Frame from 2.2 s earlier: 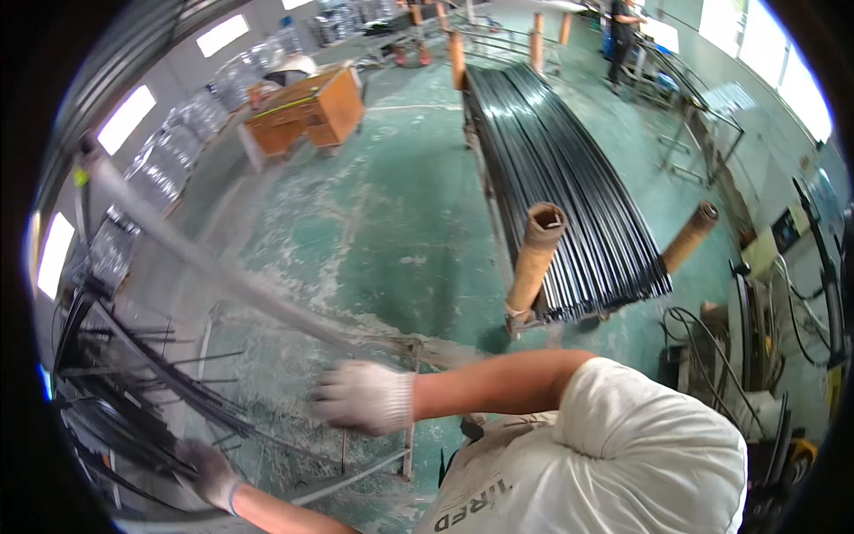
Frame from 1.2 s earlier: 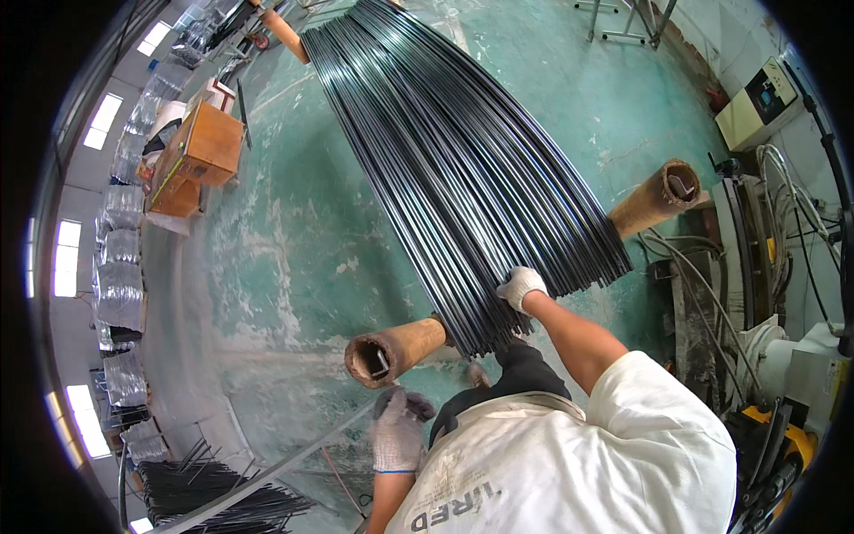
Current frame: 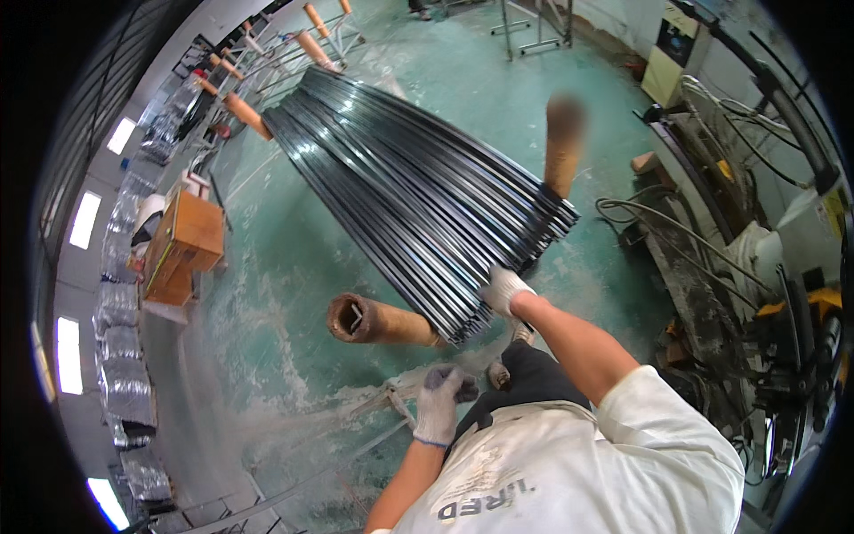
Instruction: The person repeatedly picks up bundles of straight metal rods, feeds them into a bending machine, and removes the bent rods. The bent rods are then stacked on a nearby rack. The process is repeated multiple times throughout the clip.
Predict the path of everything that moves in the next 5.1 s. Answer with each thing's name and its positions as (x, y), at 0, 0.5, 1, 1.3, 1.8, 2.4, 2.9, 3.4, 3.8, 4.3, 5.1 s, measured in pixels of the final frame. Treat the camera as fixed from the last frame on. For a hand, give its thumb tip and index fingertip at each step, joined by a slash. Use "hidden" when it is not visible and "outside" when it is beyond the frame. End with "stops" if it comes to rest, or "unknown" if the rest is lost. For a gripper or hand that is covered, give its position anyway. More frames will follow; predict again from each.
bundle of dark metal rods: (407, 207) (594, 349) (721, 383) (772, 344) (806, 309) (808, 320) (820, 328) (792, 311) (782, 302) (782, 291) (828, 168)
left hand: (458, 369)/(461, 369) (488, 268)/(507, 271) (608, 206)/(619, 208) (745, 204)/(746, 210) (734, 123)/(738, 133) (749, 175)/(755, 185) (732, 149)/(738, 155) (760, 198)/(764, 205) (772, 221)/(771, 225) (732, 153)/(741, 166) (667, 71)/(670, 73)
right hand: (484, 292)/(494, 282) (653, 453)/(658, 450) (737, 483)/(741, 480) (764, 450)/(771, 435) (799, 414)/(797, 410) (805, 390)/(804, 384) (804, 398)/(801, 389) (788, 415)/(786, 408) (764, 417)/(756, 421) (747, 395)/(740, 397) (720, 371)/(715, 372)

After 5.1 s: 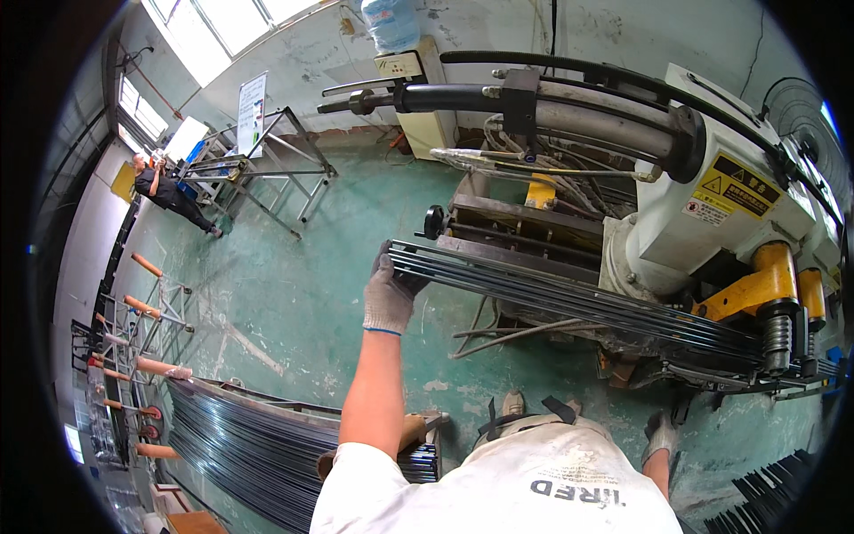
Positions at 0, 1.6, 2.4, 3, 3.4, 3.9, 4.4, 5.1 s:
bundle of dark metal rods: (707, 336) (758, 344) (758, 344) (758, 344) (758, 344) (758, 344) (753, 362) (772, 369)
left hand: (385, 256)/(393, 240) (565, 367)/(568, 352) (565, 391)/(571, 382) (557, 396)/(566, 387) (573, 392)/(583, 381) (649, 280)/(648, 276) unknown
right hand: (665, 411)/(661, 412) (670, 414)/(670, 415) (781, 472)/(785, 454) unknown

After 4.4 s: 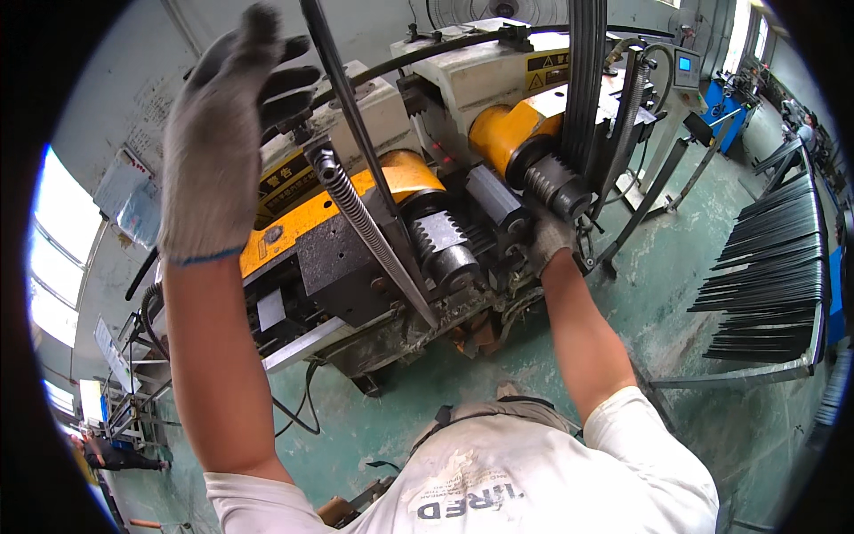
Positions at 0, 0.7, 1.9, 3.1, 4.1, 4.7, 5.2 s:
bundle of dark metal rods: (507, 260) (508, 257) (503, 253) (499, 244) outside hidden hidden
left hand: (266, 23)/(266, 37) (346, 34)/(326, 27) (273, 73)/(270, 50) (309, 32)/(306, 40) unknown
right hand: (531, 195)/(532, 193) (527, 196)/(533, 188) (523, 211)/(526, 204) (523, 211)/(520, 204) outside unknown

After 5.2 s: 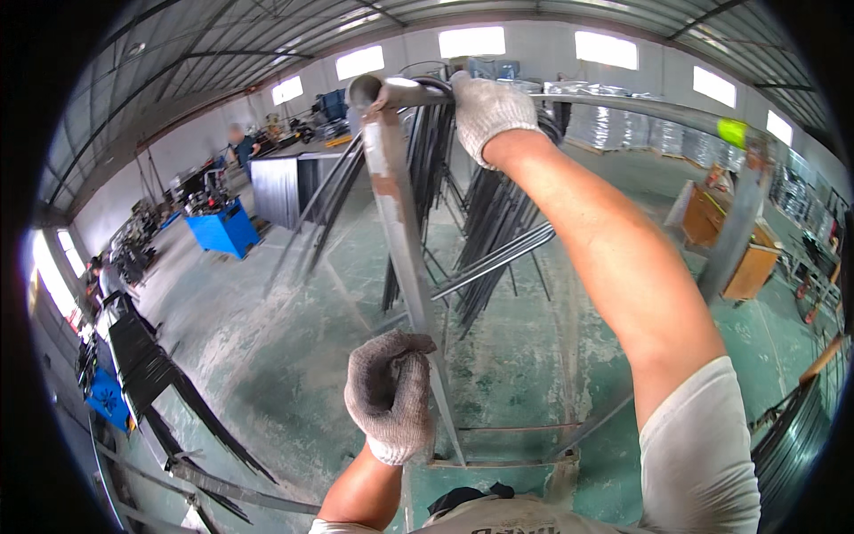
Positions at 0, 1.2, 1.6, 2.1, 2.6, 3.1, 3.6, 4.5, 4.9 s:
bundle of dark metal rods: (460, 147) (515, 180) (515, 180) (515, 180) hidden hidden hidden hidden hidden
bunch of U-shaped metal rods: (474, 214) (474, 214) (474, 214) (474, 214) (474, 214) (474, 214) (474, 214) (474, 214) (462, 151)
left hand: (407, 352)/(397, 338) (374, 127)/(379, 131) (438, 86)/(449, 82) (395, 183)/(404, 170) (336, 202)/(342, 204) (364, 163)/(365, 158) (383, 140)/(381, 133) (372, 154)/(371, 154) (376, 153)/(375, 154)
right hand: (473, 95)/(469, 87) (451, 28)/(444, 64) (419, 26)/(407, 67) (423, 58)/(422, 96) (374, 306)/(391, 306) (358, 194)/(364, 182) (412, 131)/(422, 123) (433, 124)/(436, 119) (445, 107)/(447, 101)

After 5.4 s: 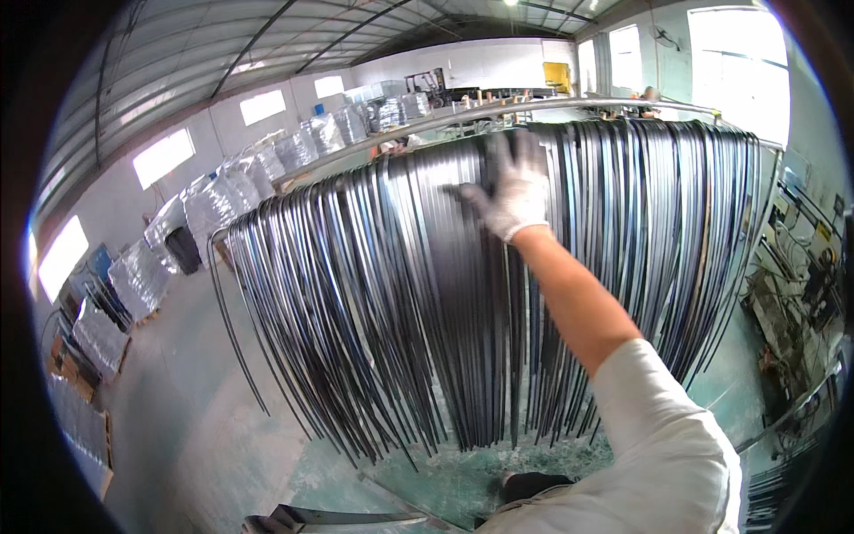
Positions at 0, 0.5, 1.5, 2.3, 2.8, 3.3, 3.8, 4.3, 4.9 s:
bunch of U-shaped metal rods: (494, 280) (505, 265) (455, 277) (547, 267) (518, 258) (480, 273) (480, 273) (480, 273) hidden
left hand: (263, 517)/(265, 526) (256, 517)/(252, 522) (294, 484)/(287, 484) (279, 487)/(273, 499) (276, 484)/(269, 495) (282, 489)/(275, 494) (479, 495)/(466, 491) (716, 430)/(715, 430) unknown
right hand: (481, 175)/(511, 129) (597, 159)/(630, 140) (541, 211)/(561, 159) (742, 156)/(739, 156) (691, 162)/(684, 161) (679, 267)/(678, 259) unknown

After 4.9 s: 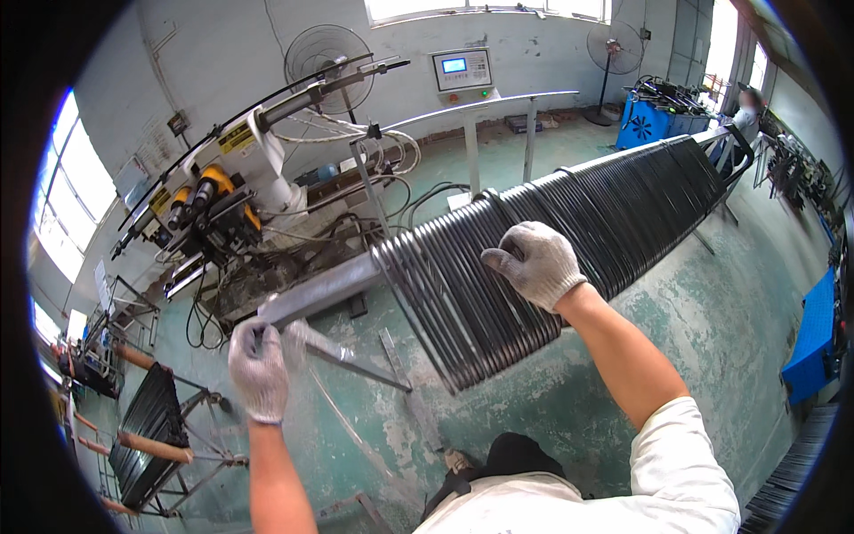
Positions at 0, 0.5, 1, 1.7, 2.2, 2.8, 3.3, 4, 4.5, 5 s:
metal rack loaded with black bent rods: (587, 227) (585, 231) (579, 232) (583, 238) (586, 229) (585, 221) (577, 239) (419, 300) hidden hidden
left hand: (271, 331)/(265, 330) (292, 284)/(286, 297) (288, 287)/(284, 300) (309, 298)/(301, 296) (306, 310)/(303, 292) (305, 305)/(301, 289) (308, 304)/(305, 293) (192, 376)/(193, 375) (124, 420)/(123, 421) (118, 422)/(118, 425)
right hand: (484, 257)/(506, 250) (458, 203)/(476, 204) (459, 200)/(480, 203) (467, 201)/(472, 205) (467, 201)/(474, 199) (464, 204)/(474, 193) (480, 198)/(481, 197) (199, 292)/(204, 279) (186, 331)/(185, 325) (152, 369)/(151, 362)

